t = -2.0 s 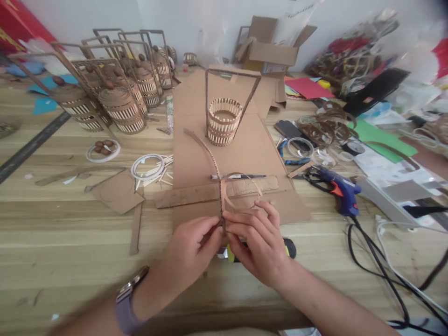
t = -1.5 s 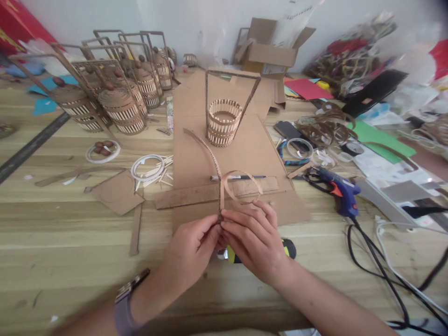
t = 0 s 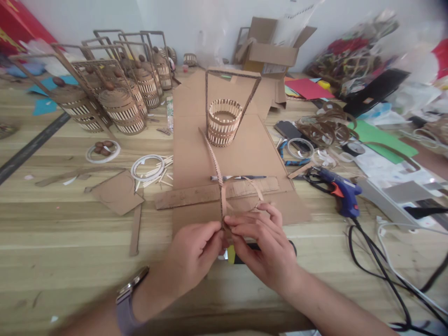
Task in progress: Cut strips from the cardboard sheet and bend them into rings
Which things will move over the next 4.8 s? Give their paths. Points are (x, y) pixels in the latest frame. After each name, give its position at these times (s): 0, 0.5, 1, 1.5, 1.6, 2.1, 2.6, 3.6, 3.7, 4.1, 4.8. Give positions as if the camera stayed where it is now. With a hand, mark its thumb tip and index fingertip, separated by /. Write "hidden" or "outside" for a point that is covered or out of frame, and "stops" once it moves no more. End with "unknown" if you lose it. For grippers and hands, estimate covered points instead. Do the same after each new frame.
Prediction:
thin brown paper liner strip: (242, 178) (242, 178) (243, 183) (245, 183) (243, 183) (244, 184) (247, 184) (244, 189) (244, 191) (249, 191) (252, 191)
left hand: (222, 232)/(220, 251) (224, 234)/(224, 247) (226, 232)/(227, 248) (226, 237)/(227, 250) (228, 235)/(228, 247) (226, 233)/(227, 249) (227, 236)/(226, 253) (223, 228)/(227, 243) (223, 229)/(227, 245) (223, 233)/(227, 250) (226, 233)/(227, 254)

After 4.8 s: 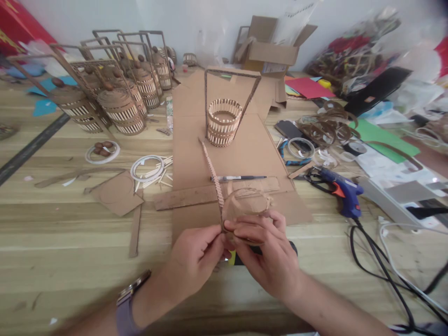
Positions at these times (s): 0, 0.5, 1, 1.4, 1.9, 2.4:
thin brown paper liner strip: (252, 191) (248, 209) (252, 213) (250, 212) (252, 243) (251, 244)
left hand: (226, 234)/(227, 255) (223, 230)/(226, 243) (223, 234)/(224, 250) (222, 232)/(221, 250) (223, 240)/(222, 260) (231, 238)/(232, 239)

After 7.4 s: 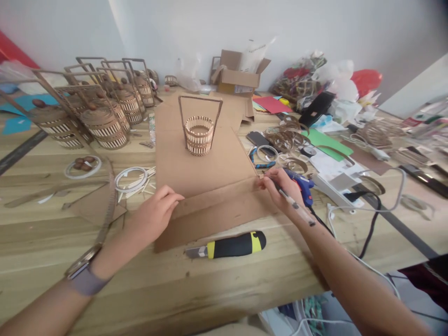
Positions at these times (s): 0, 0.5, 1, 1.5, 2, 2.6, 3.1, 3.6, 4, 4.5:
clear plastic ruler: (214, 197) (214, 209) (214, 211) (213, 214) (210, 218) (213, 215) (209, 210) stops
black and clear pen: (293, 203) (282, 222) (275, 222) (283, 223) (280, 221) (283, 224) (275, 224) (274, 223) (274, 221) (273, 219)
left hand: (174, 201)/(182, 201) (182, 233)/(190, 221) (175, 229)/(184, 224) (179, 233)/(187, 230) (176, 265)/(188, 247) (175, 256)/(181, 240) (159, 239)/(168, 225) (157, 232)/(168, 228) (157, 232)/(167, 230) (159, 228)/(168, 234)
right hand: (264, 178)/(265, 178) (255, 212)/(255, 203) (254, 208)/(257, 207) (261, 210)/(264, 209) (261, 211)/(262, 206) (263, 215)/(261, 206) (257, 213)/(254, 206) (256, 208)/(257, 207) stops

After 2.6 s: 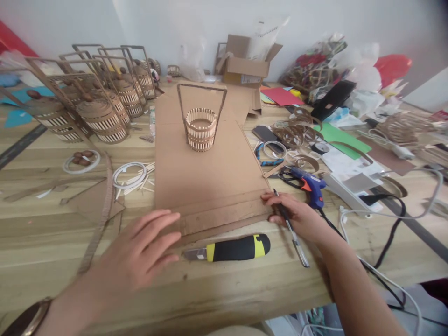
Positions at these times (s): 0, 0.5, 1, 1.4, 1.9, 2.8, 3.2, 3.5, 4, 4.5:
clear plastic ruler: (214, 215) (209, 210) (209, 209) (209, 211) (211, 211) (211, 210) (213, 208) stops
black and clear pen: (290, 228) (281, 227) (280, 226) (280, 223) (278, 221) (288, 223) (287, 223) stops
left hand: (171, 259)/(179, 243) (156, 239)/(166, 224) (154, 232)/(166, 227) (154, 232)/(165, 229) (156, 228)/(166, 233) (152, 229)/(166, 231) (166, 221)/(170, 232) (200, 216)/(227, 218) (203, 214)/(235, 216) (203, 213)/(241, 214)
right hand: (268, 216)/(266, 207) (261, 214)/(258, 207) (261, 209)/(261, 207) (261, 209)/(261, 204) (261, 209)/(261, 203) (269, 209)/(270, 206) stops

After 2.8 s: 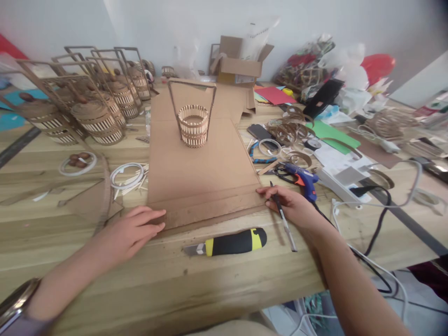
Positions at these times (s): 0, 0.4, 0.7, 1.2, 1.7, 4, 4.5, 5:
black and clear pen: (283, 217) (282, 216) (282, 216) (281, 216) (279, 216) (291, 208) (321, 205) (323, 203)
left hand: (151, 227)/(166, 229) (165, 220)/(169, 230) (198, 213)/(225, 214) (201, 211)/(233, 212) (201, 210)/(239, 210) unknown
right hand: (265, 204)/(266, 201) (263, 204)/(265, 201) (264, 204)/(265, 201) (264, 204)/(266, 201) (262, 203)/(263, 200) (258, 205)/(262, 210) (282, 199)/(287, 205) (286, 197)/(292, 203)

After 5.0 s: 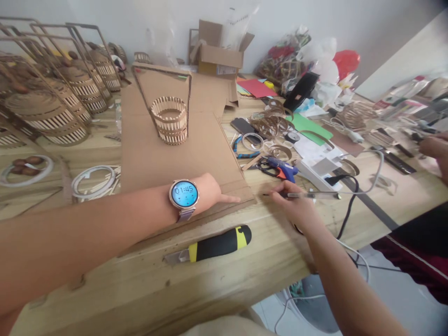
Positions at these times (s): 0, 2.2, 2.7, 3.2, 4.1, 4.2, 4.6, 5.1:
black and clear pen: (302, 195) (240, 223) (273, 219) (267, 216) (199, 236) (197, 236) (243, 215) (197, 257)
right hand: (269, 192)/(274, 197) (214, 221)/(213, 225) (249, 200)/(244, 192) (242, 200)/(238, 192) (169, 236)/(170, 241) (168, 236)/(168, 241) (211, 214)/(214, 221) (165, 249)/(158, 250)

